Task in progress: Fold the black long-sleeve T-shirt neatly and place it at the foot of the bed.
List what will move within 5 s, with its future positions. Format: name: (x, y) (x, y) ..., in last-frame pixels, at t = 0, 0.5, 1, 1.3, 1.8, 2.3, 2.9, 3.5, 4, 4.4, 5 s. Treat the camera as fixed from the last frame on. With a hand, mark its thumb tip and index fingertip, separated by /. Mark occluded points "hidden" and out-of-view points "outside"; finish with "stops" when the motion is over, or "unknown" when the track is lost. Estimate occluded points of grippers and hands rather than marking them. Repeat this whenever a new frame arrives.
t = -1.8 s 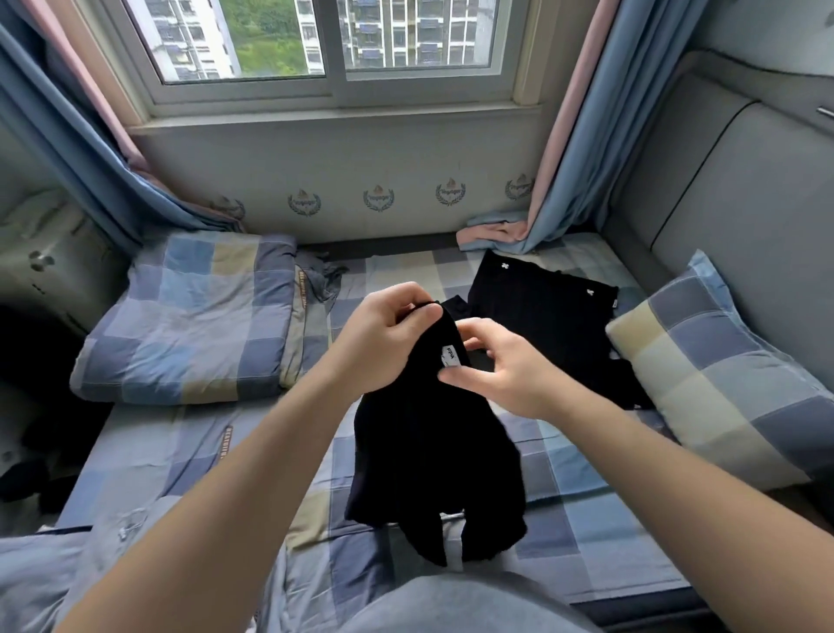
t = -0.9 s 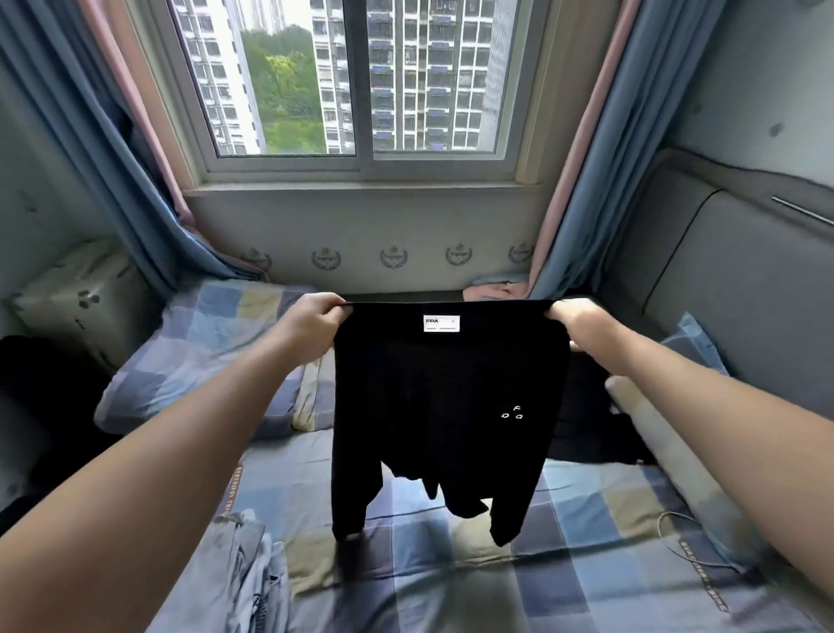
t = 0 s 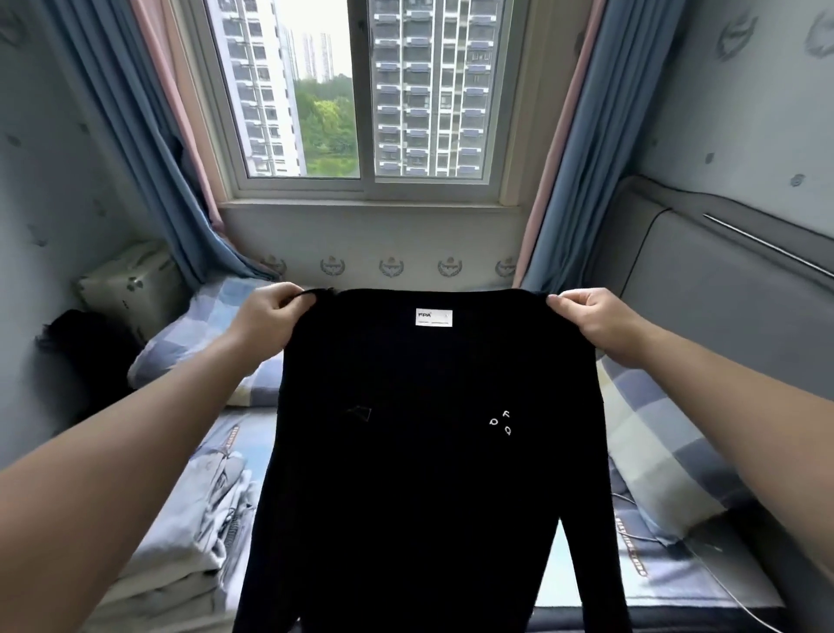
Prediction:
black long-sleeve T-shirt: (430, 483) (387, 393) (381, 440) (381, 440) (392, 457) (402, 469) (407, 472) (411, 471) (415, 472) (413, 470) (391, 472)
left hand: (313, 297)/(315, 312) (330, 300)/(328, 307) (368, 381)/(357, 368) (374, 442)/(370, 426) (412, 550)/(409, 522) (423, 582)/(420, 538) (430, 547)/(426, 550) (420, 560)/(424, 549) (435, 573)/(431, 568) (430, 583)/(428, 568) (338, 578)/(336, 572)
right hand: (543, 295)/(549, 325) (465, 300)/(470, 315) (413, 382)/(432, 375) (422, 440)/(438, 428) (436, 525)/(450, 527) (496, 540)/(491, 545) (447, 572)/(455, 562) (505, 556)/(500, 548) (505, 565)/(494, 546) (493, 558)/(487, 542) (421, 585)/(410, 560)

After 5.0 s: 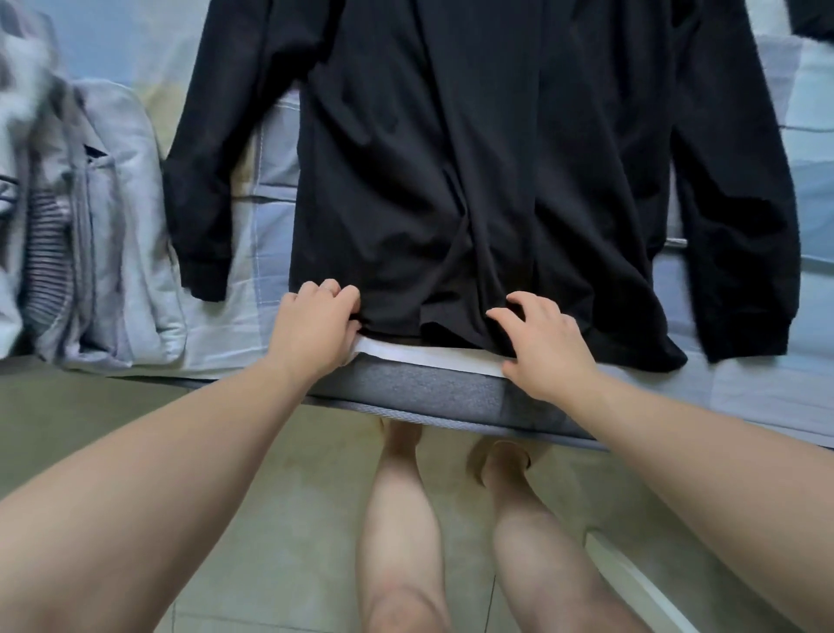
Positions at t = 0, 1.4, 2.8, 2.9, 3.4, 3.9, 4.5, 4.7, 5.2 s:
black long-sleeve T-shirt: (489, 111) (478, 108) (536, 98) (547, 93) (614, 61) (797, 13) (618, 51) (549, 64) (515, 65)
left hand: (349, 322)/(343, 311) (452, 321)/(453, 289) (609, 341)/(607, 336) (631, 337)/(623, 322) (778, 167)/(814, 80) outside (691, 112)/(684, 51) (654, 132)/(621, 88) (602, 200)/(592, 133)
right hand: (510, 359)/(494, 307) (612, 316)/(629, 281) (787, 248)/(799, 251) outside outside outside (788, 63)/(800, 10) (818, 84)/outside (657, 113)/(663, 124)

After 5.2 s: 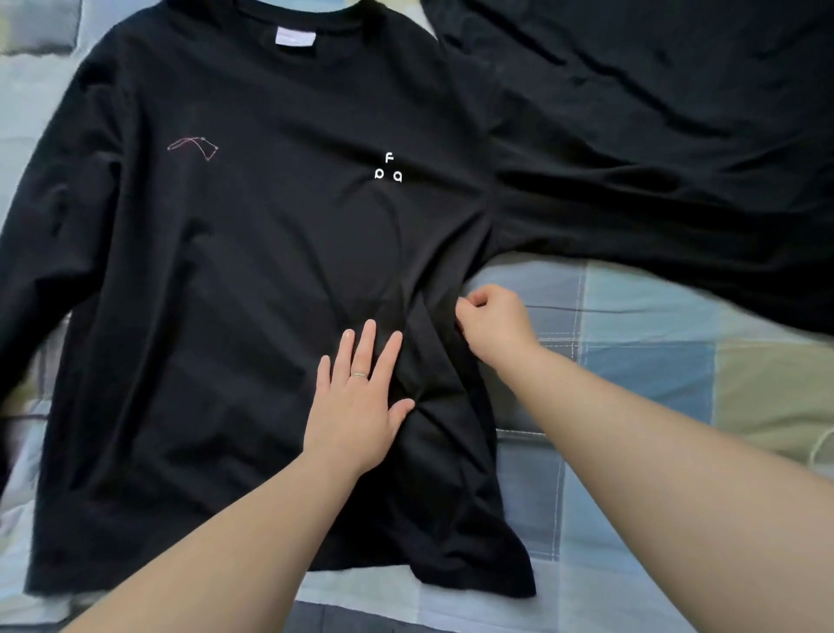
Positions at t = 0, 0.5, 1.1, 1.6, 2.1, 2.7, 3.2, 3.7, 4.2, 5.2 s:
black long-sleeve T-shirt: (280, 287) (269, 291) (283, 305) (283, 316) (298, 318) (294, 339) (241, 345) (208, 309) (20, 296) outside
left hand: (411, 392)/(392, 328) (406, 405)/(390, 339) (425, 492)/(416, 426) (402, 560)/(395, 515) (369, 540)/(364, 538) (318, 571)/(333, 553) (98, 426)/(82, 378) (31, 269)/(22, 273) outside outside
right hand: (458, 302)/(461, 316) (441, 347)/(440, 352) (485, 391)/(497, 400) (502, 450)/(516, 464) (526, 514)/(524, 526) (537, 589)/(540, 593) (296, 475)/(347, 418) (101, 300)/(126, 265) outside/(31, 191) outside

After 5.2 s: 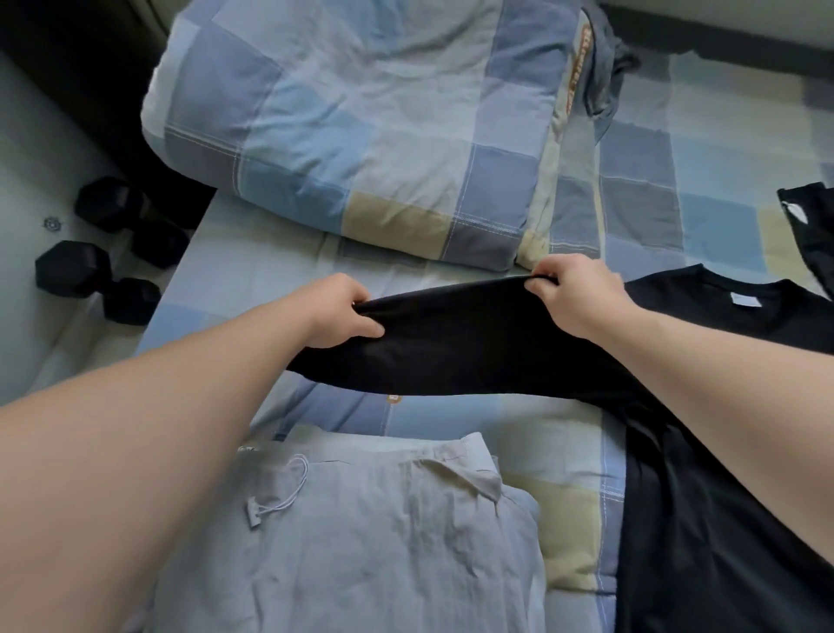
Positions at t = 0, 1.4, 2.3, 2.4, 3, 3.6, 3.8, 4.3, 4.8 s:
black long-sleeve T-shirt: (743, 457) (822, 529) (827, 538) outside outside (817, 561) (820, 568) (531, 451) (531, 451)
left hand: (381, 329)/(367, 329) (541, 378)/(531, 353) outside outside outside outside outside outside outside
right hand: (531, 273)/(533, 286) (670, 439)/(653, 425) outside outside outside outside outside outside outside

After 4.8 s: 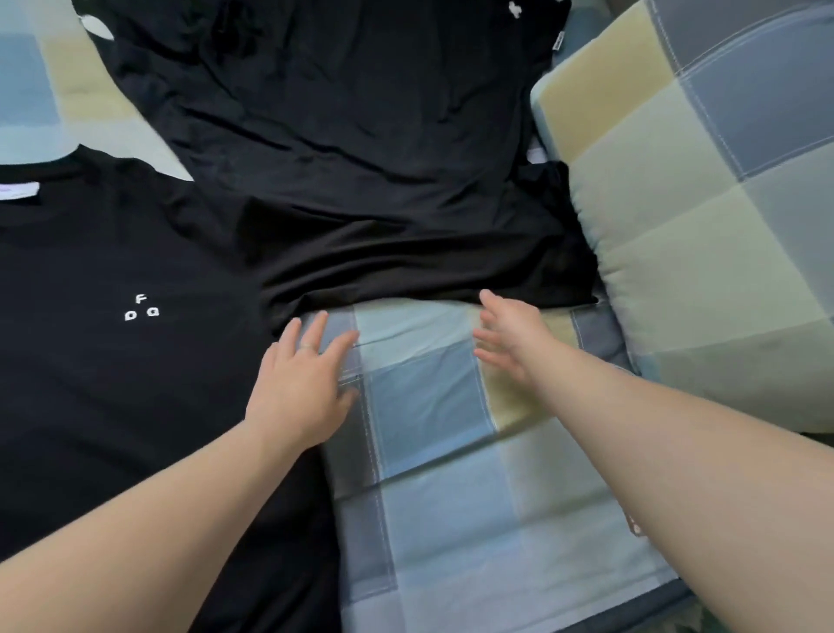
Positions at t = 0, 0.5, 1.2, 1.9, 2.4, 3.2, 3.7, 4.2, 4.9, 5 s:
black long-sleeve T-shirt: (117, 418) (194, 356) (42, 396) outside outside outside outside outside outside outside
left hand: (357, 382)/(352, 321) (376, 358)/(391, 288) (344, 195)/(378, 215) outside outside outside outside outside outside outside
right hand: (479, 294)/(480, 307) (538, 265)/(550, 261) (371, 262)/(356, 247) outside outside outside outside outside outside outside

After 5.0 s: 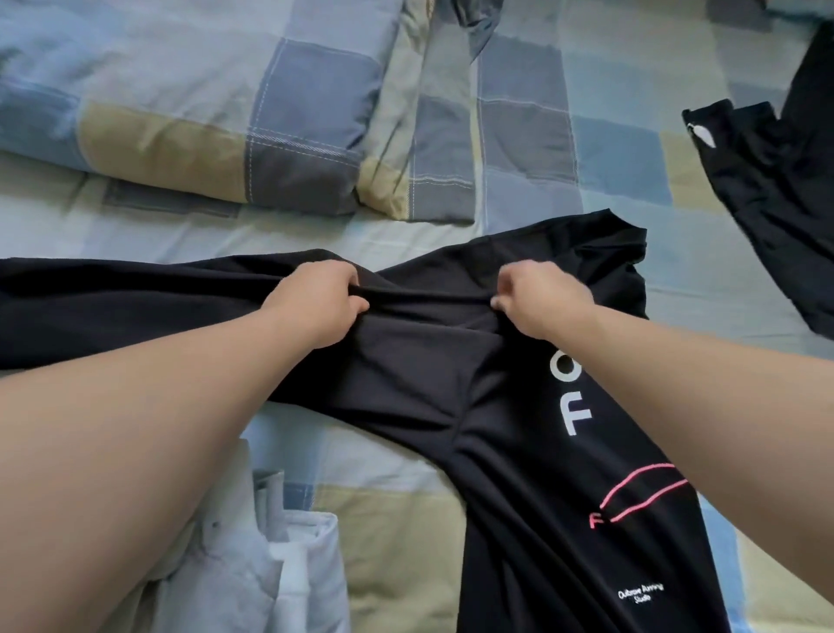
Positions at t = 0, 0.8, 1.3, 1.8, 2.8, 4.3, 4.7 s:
black long-sleeve T-shirt: (560, 457) (546, 433) (543, 429) (541, 439) (557, 403) (460, 375) (423, 374)
left hand: (362, 293)/(352, 292) (452, 272)/(437, 279) (491, 285)/(484, 272) (484, 303)/(475, 260) (301, 303)/(273, 267) (110, 298)/(67, 290) (57, 308)/(22, 272)
right hand: (493, 290)/(504, 295) (538, 266)/(518, 235) (537, 249)/(532, 209) (570, 236)/(586, 204) (390, 327)/(397, 284) (221, 298)/(265, 252) (217, 326)/(264, 275)

